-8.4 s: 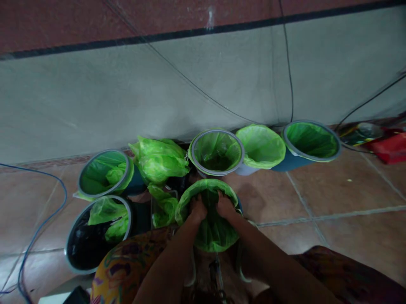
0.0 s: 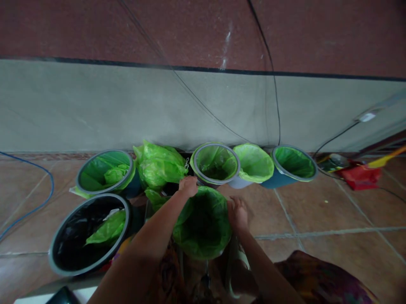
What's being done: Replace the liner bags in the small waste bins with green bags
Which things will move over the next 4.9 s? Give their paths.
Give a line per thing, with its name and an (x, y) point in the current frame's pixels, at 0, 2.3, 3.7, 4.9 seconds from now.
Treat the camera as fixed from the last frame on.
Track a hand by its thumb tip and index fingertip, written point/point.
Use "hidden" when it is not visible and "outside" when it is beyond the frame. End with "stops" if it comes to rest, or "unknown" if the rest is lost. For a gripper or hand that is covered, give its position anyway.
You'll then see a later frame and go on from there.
left hand: (196, 187)/(196, 183) (198, 195)/(198, 182) (196, 192)/(197, 192) (195, 198)/(195, 189)
right hand: (230, 202)/(230, 198) (218, 197)/(217, 196) (221, 196)/(218, 195) (224, 197)/(225, 197)

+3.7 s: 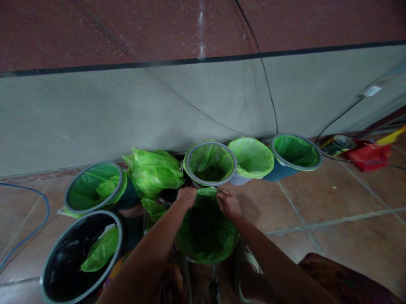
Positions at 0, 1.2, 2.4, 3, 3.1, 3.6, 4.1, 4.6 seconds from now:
left hand: (191, 199)/(193, 198) (190, 205)/(191, 194) (186, 203)/(187, 200) (201, 188)/(203, 189) (201, 187)/(202, 191) (199, 194)/(199, 192) (207, 192)/(204, 189) (203, 197)/(201, 188)
right hand: (219, 199)/(216, 198) (223, 199)/(224, 199) (222, 200)/(221, 195) (212, 193)/(212, 190) (212, 192)/(211, 193) (212, 197)/(211, 199) (218, 192)/(217, 189) (217, 194)/(216, 191)

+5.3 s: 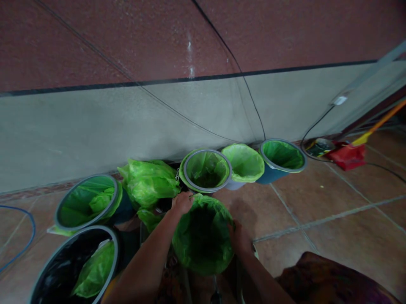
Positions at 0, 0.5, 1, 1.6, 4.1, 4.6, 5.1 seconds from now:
gray bin rim ring: (207, 171) (207, 171) (207, 171) (207, 171) (211, 240) (207, 237) (208, 232)
left hand: (193, 199)/(193, 197) (194, 201)/(193, 200) (187, 209)/(187, 209) (191, 204)/(192, 196) (184, 236)/(186, 233) (176, 239)/(179, 236) (175, 235)/(179, 233)
right hand: (230, 224)/(232, 222) (206, 198)/(201, 198) (212, 204)/(213, 200) (211, 201)/(209, 196) unknown

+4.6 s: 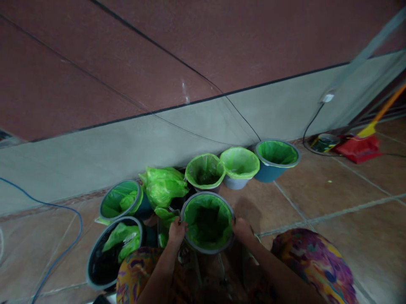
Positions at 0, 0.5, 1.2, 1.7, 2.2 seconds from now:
right hand: (233, 220)/(234, 226) (233, 213)/(236, 217) (230, 219)/(234, 224) unknown

